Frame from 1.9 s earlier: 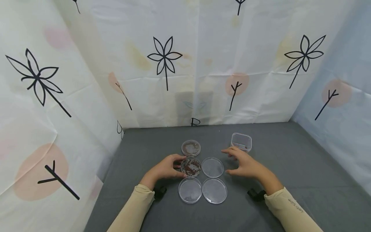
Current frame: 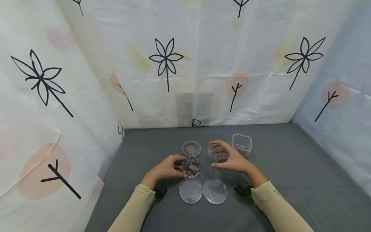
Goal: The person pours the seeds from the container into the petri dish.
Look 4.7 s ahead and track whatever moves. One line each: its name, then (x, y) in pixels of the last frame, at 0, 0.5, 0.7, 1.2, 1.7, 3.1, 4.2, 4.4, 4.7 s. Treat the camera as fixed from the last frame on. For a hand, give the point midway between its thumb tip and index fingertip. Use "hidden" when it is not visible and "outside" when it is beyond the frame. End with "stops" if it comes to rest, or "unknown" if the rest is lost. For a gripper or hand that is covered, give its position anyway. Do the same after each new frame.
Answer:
clear round petri dish lid: (213, 155) (198, 162) (194, 164) stops
left hand: (186, 168) (187, 167) (186, 167) (186, 167) (186, 167) (178, 174) (188, 191) stops
right hand: (210, 155) (199, 166) (198, 169) (194, 171) (193, 173) (231, 150) (245, 140) stops

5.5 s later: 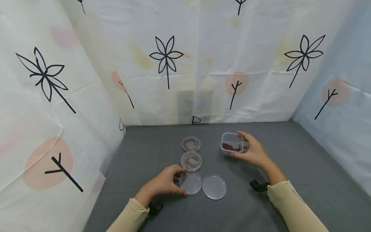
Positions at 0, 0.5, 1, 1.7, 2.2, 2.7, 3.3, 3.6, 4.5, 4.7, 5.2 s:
clear square seed container: (232, 144) (220, 150) (206, 158) (201, 161) stops
right hand: (234, 143) (221, 150) (207, 158) (201, 161) (198, 162) (195, 164) (194, 166) (195, 166) (194, 166) (194, 167) (200, 162)

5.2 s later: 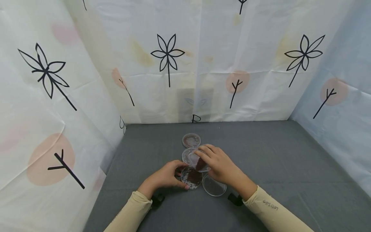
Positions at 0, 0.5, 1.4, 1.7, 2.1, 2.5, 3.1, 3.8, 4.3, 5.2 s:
clear square seed container: (201, 159) (222, 142) (233, 145) stops
clear round petri dish lid: (214, 184) (214, 184) (214, 184) (214, 184) (214, 184) (215, 184) (215, 182) (217, 169) (211, 170) (194, 176)
right hand: (201, 160) (223, 142) (235, 143) (233, 144) (220, 172) (217, 184) (218, 184) (218, 168) (207, 169) (196, 181)

